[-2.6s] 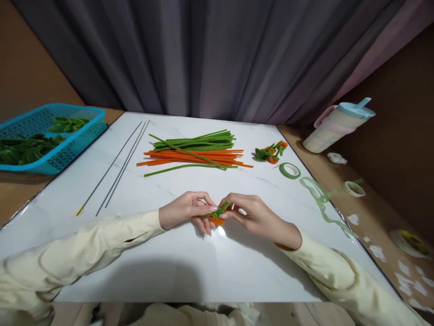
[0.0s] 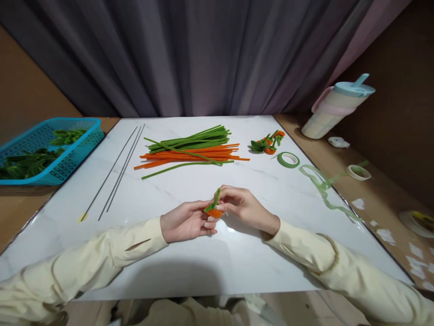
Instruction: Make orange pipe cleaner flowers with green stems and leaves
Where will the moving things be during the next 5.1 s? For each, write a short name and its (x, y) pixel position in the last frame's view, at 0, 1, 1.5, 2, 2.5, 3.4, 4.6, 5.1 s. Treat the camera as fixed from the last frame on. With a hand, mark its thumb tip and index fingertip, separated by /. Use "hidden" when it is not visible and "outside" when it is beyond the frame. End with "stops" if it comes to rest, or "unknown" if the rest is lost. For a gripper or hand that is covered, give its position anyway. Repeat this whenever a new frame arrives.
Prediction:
left hand: (213, 202)/(216, 210) (218, 213)/(222, 216) (216, 216)/(222, 221) (220, 210)/(219, 206) (219, 212)/(209, 208) (210, 211)/(204, 216) (212, 209)/(205, 219) (214, 202)/(207, 214)
right hand: (217, 204)/(217, 207) (224, 205)/(219, 214) (223, 210)/(221, 214) (229, 205)/(221, 211) (226, 204)/(219, 211) (224, 209)/(217, 214) (226, 209)/(220, 218) (221, 209)/(220, 214)

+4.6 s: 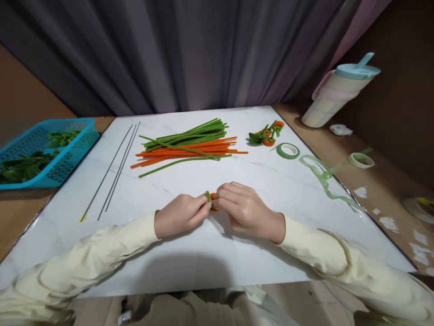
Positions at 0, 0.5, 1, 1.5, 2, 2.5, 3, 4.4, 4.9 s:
orange pipe cleaner flower with green stem: (212, 200) (211, 207) (215, 207) (215, 207) (215, 209) (216, 209) (215, 209) (215, 203) (214, 208)
left hand: (209, 205)/(203, 214) (211, 197)/(204, 209) (214, 205)/(209, 213) (214, 209)/(208, 214) (212, 208)/(208, 214) (211, 209)/(206, 216) (211, 205)/(206, 215) (204, 201)/(207, 201) (207, 204)/(212, 207)
right hand: (223, 204)/(217, 212) (219, 203)/(217, 209) (221, 204)/(218, 208) (223, 205)/(217, 209) (219, 210)/(220, 213) (222, 205)/(220, 212) (231, 210)/(218, 214) (221, 197)/(219, 204) (226, 199)/(218, 207)

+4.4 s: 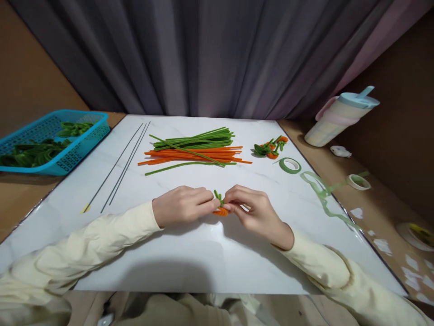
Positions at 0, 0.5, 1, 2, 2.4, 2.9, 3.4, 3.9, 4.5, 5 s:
orange pipe cleaner flower with green stem: (220, 207) (220, 213) (222, 209) (216, 197) (217, 199) (219, 205) (219, 208) (217, 210) (216, 211) (217, 207)
left hand: (211, 205)/(212, 206) (213, 208)/(217, 211) (213, 185)/(213, 198) (223, 205)/(223, 205) (224, 205)/(225, 190) (224, 202)/(226, 202) (228, 215)/(224, 215) (226, 216)/(226, 212) (224, 216)/(225, 210) (222, 212)/(225, 203)
right hand: (227, 203)/(224, 209) (232, 205)/(224, 212) (234, 219)/(232, 219) (226, 200)/(224, 208) (225, 200)/(227, 208) (223, 200)/(226, 210) (217, 202)/(220, 210) (226, 208)/(227, 215) (231, 220)/(230, 227) (228, 205)/(223, 208)

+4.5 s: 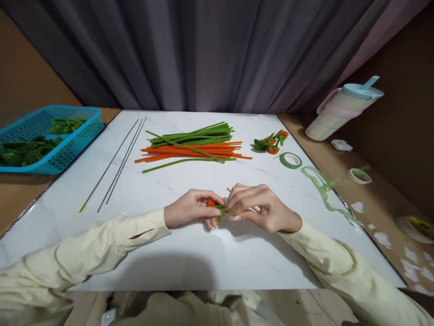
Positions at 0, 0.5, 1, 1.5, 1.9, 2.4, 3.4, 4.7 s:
orange pipe cleaner flower with green stem: (216, 208) (217, 204) (219, 196) (220, 189) (220, 190) (220, 193) (221, 191) (223, 200)
left hand: (224, 213)/(225, 207) (222, 209)/(225, 200) (219, 189)/(220, 191) (217, 198)/(214, 200) (215, 194)/(215, 194) (216, 192)/(215, 192) (222, 193)/(217, 198) (224, 199)/(219, 205)
right hand: (232, 217)/(231, 225) (228, 202)/(223, 206) (227, 195)/(225, 199) (222, 194)/(228, 198) (222, 193)/(224, 197) (223, 195)/(224, 199) (220, 196)/(224, 203) (238, 206)/(230, 211)

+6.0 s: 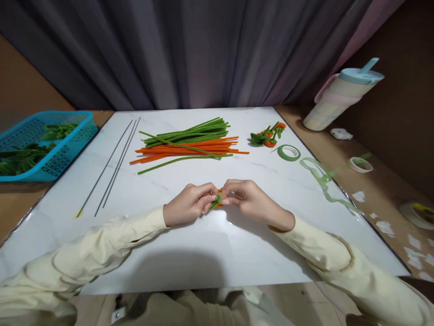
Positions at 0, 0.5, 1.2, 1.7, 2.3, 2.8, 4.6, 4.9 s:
orange pipe cleaner flower with green stem: (217, 201) (218, 189) (216, 186) (219, 187) (214, 192) (214, 198) (198, 170) (201, 171)
left hand: (213, 197)/(216, 203) (216, 186)/(220, 182) (214, 185)/(216, 179) (216, 195)/(217, 178) (212, 193)/(215, 186) (215, 197)/(219, 196) (197, 163)/(206, 170) (202, 166)/(210, 172)
right hand: (223, 200)/(222, 205) (225, 192)/(224, 194) (222, 190)/(223, 179) (233, 188)/(225, 176) (228, 192)/(218, 189) (217, 195)/(221, 198) (230, 161)/(242, 172) (231, 156)/(240, 169)

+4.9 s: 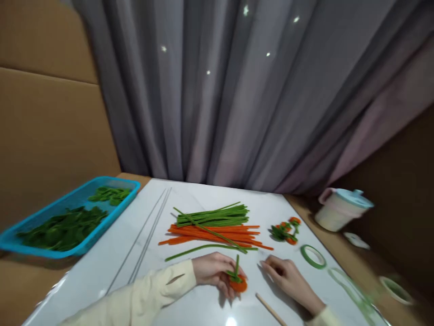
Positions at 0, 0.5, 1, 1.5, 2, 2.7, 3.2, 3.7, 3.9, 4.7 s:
orange pipe cleaner flower with green stem: (237, 280) (240, 265) (245, 251) (246, 257) (245, 262) (244, 258) (247, 260) (246, 259) (247, 257) (244, 269)
thin wooden stick: (271, 311) (271, 311) (263, 297) (264, 242) (259, 254) (261, 286) (262, 252) (262, 246) (262, 246) (261, 252)
left hand: (238, 275)/(245, 281) (242, 258)/(244, 259) (246, 248)/(247, 248) (251, 265)/(249, 259) (252, 264)/(248, 263) (241, 264)/(245, 263) (248, 264)/(244, 256) (246, 255)/(243, 252) (247, 255)/(245, 251) (243, 263)/(249, 266)
right hand: (262, 262)/(270, 278) (270, 284)/(280, 294) (276, 304)/(273, 305) (253, 245)/(258, 247) (256, 256)/(247, 248) (266, 283)/(262, 284) (260, 255)/(260, 262) (254, 251)/(257, 257) (254, 250)/(256, 257) (256, 261)/(251, 262)

